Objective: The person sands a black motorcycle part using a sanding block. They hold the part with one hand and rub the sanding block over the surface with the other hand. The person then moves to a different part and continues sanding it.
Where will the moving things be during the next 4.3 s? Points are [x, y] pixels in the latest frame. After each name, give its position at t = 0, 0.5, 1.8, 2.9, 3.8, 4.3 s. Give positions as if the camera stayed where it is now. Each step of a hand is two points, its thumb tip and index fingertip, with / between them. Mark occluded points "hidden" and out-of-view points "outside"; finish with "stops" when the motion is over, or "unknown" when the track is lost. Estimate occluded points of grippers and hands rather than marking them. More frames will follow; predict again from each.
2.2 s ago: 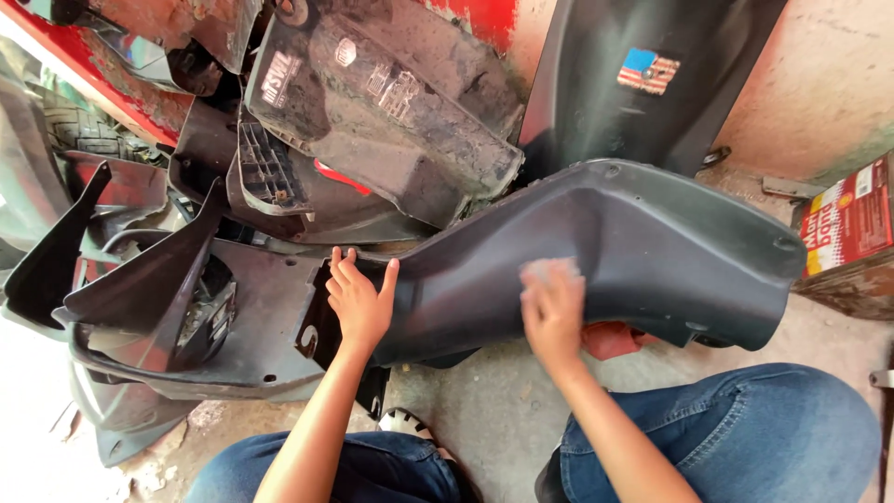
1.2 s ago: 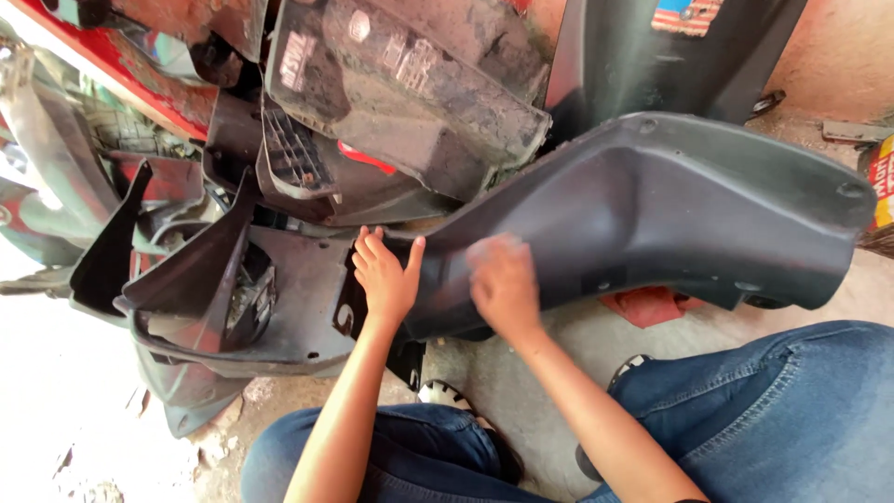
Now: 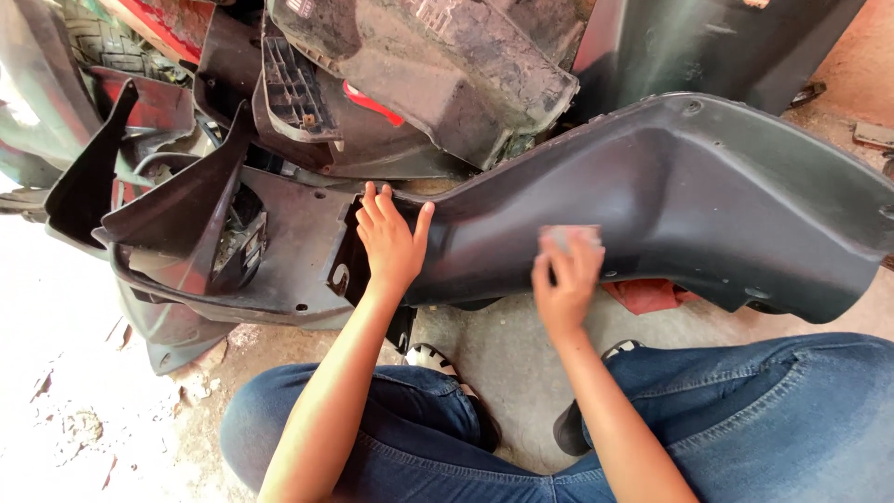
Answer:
folded sandpaper piece: [570, 236] [511, 244] [492, 298] [584, 222] [572, 225] [714, 128]
long curved black motorcycle panel: [612, 203] [613, 204] [614, 213] [616, 200] [604, 218] [612, 225]
left hand: [429, 206]/[382, 186] [429, 209]/[384, 188] [432, 214]/[385, 191] [429, 214]/[384, 193] [421, 224]/[381, 205] [424, 234]/[430, 213]
right hand: [545, 258]/[550, 239] [509, 259]/[510, 249] [485, 292]/[491, 289] [592, 233]/[607, 223] [589, 250]/[567, 221] [710, 135]/[722, 108]

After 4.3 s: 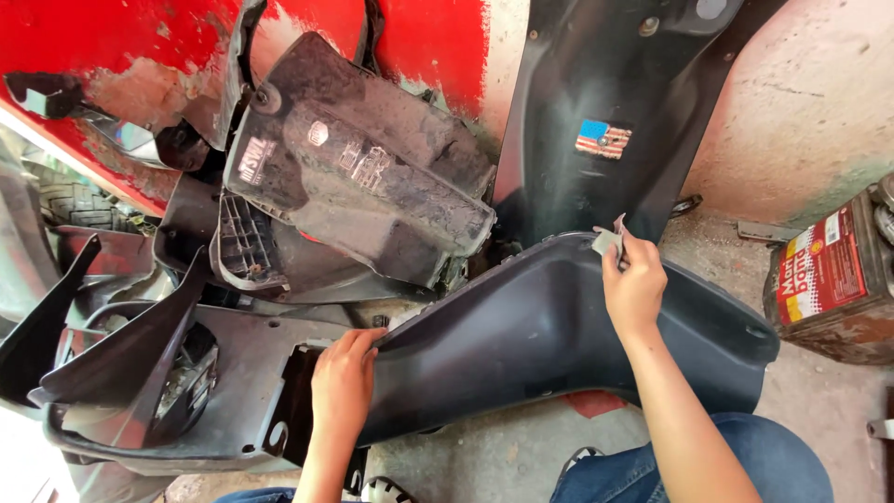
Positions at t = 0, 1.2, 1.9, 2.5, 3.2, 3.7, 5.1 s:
folded sandpaper piece: [609, 242] [513, 252] [510, 249] [550, 234] [516, 247] [557, 231] [520, 249]
long curved black motorcycle panel: [542, 328] [537, 306] stops
left hand: [374, 351]/[379, 330] [397, 329]/[400, 308] stops
right hand: [607, 247]/[611, 226] [504, 269]/[519, 262] [497, 271]/[504, 255] [526, 254]/[533, 242] [496, 268]/[503, 257] [531, 249]/[537, 244] [509, 274]/[506, 252]

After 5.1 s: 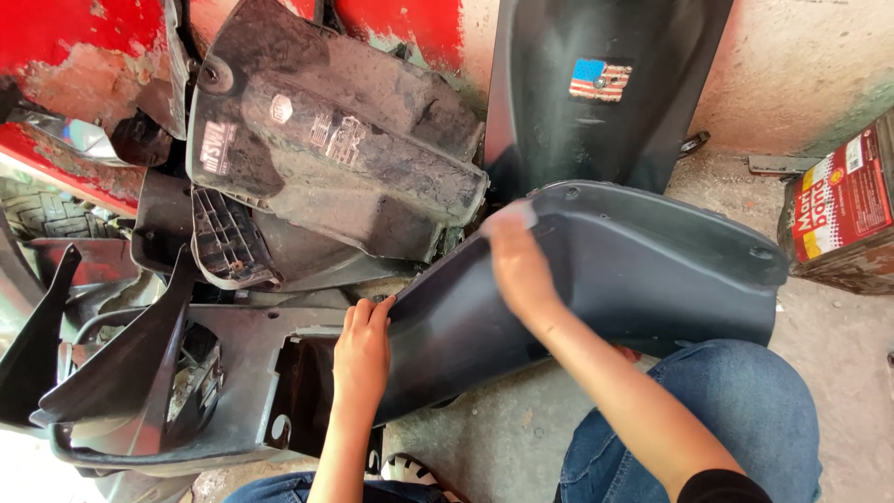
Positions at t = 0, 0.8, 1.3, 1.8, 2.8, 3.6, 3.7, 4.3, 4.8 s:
folded sandpaper piece: [510, 218] [512, 224] [468, 248] [445, 263] [460, 251] [406, 300] [415, 290] [405, 295] [430, 266]
long curved black motorcycle panel: [534, 279] [529, 283] [517, 286] stops
right hand: [501, 246]/[496, 222] [501, 260]/[499, 231] [473, 279]/[464, 245] [450, 289]/[442, 262] [455, 284]/[446, 253] [414, 332]/[401, 304] [425, 319]/[408, 292] [393, 331]/[384, 313] [419, 289]/[416, 267]

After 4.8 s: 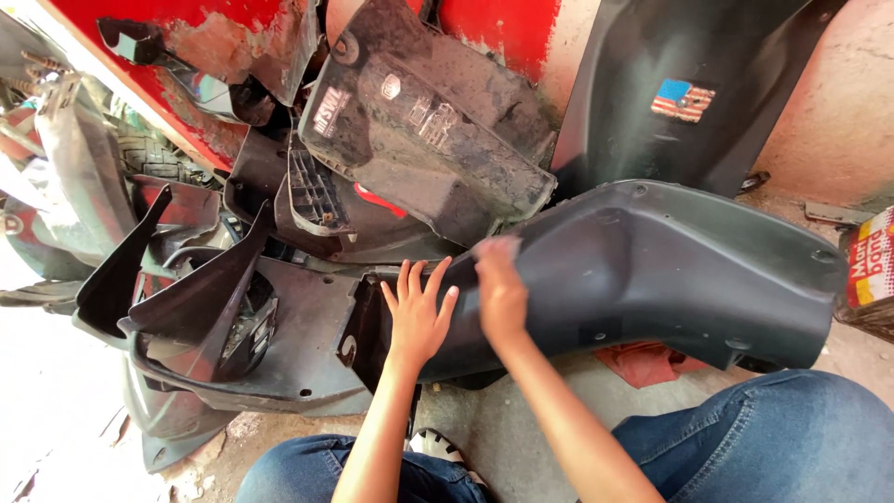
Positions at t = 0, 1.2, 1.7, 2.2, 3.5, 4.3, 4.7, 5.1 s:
folded sandpaper piece: [497, 249] [463, 300] [493, 294] [595, 258] [600, 238] [592, 237] [599, 243] [618, 246]
left hand: [455, 291]/[446, 260] [457, 292]/[449, 260] [453, 291]/[448, 261] [457, 291]/[444, 263] [486, 291]/[489, 245] [488, 302]/[492, 244] [486, 303]/[490, 242] [500, 307]/[483, 239]
right hand: [482, 268]/[484, 247] [445, 327]/[441, 304] [484, 317]/[481, 297] [576, 281]/[577, 256] [577, 254]/[582, 239] [568, 262]/[569, 243] [575, 266]/[575, 247] [591, 265]/[594, 247]

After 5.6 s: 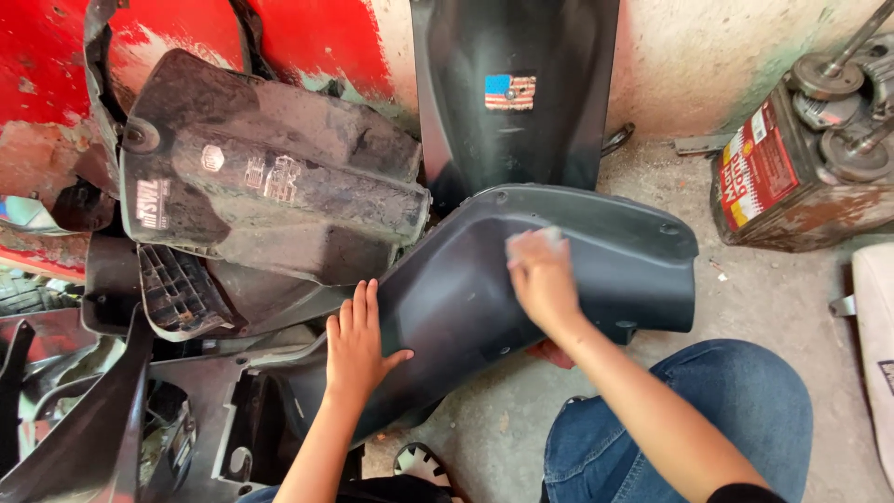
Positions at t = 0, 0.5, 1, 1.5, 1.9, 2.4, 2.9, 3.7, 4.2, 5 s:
folded sandpaper piece: [535, 242] [512, 260] [538, 254] [568, 242] [581, 242] [537, 278] [527, 291] [524, 294] [529, 279] [546, 261]
left hand: [410, 354]/[367, 278] [415, 360]/[398, 284] [451, 362]/[439, 281] [454, 359]/[445, 278] [452, 358]/[444, 275] [448, 356]/[442, 276] [442, 350]/[435, 271] [440, 347]/[432, 270] [443, 341]/[431, 269] [441, 335]/[425, 264]
right hand: [513, 263]/[509, 245] [494, 284]/[491, 259] [514, 278]/[517, 259] [543, 258]/[549, 239] [556, 258]/[562, 239] [516, 301]/[518, 282] [508, 320]/[507, 294] [511, 325]/[503, 304] [512, 310]/[506, 286] [528, 290]/[526, 262]

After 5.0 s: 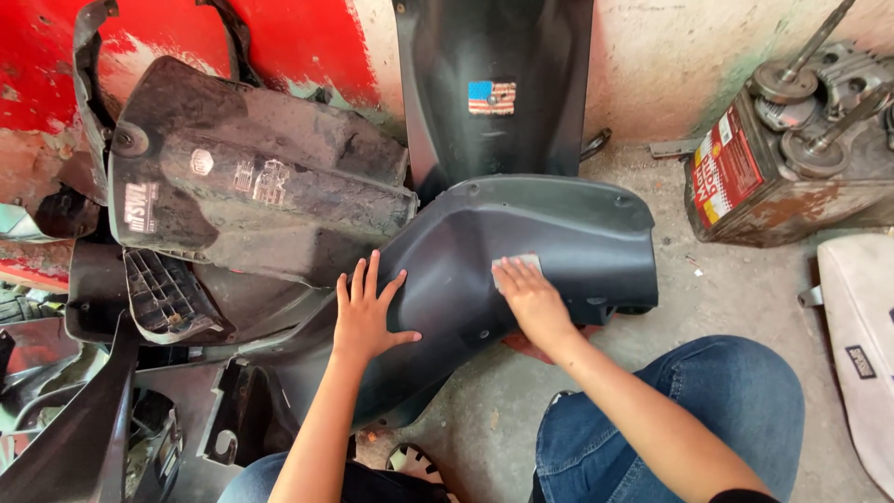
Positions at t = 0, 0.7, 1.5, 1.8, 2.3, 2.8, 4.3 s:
folded sandpaper piece: [520, 265] [565, 242] [558, 244] [570, 232] [560, 236] [567, 234] [567, 266]
right hand: [503, 295]/[501, 267] [547, 264]/[543, 242] [549, 261]/[543, 241] [552, 259]/[543, 236] [545, 255]/[542, 233] [554, 250]/[550, 229] [547, 286]/[557, 262]

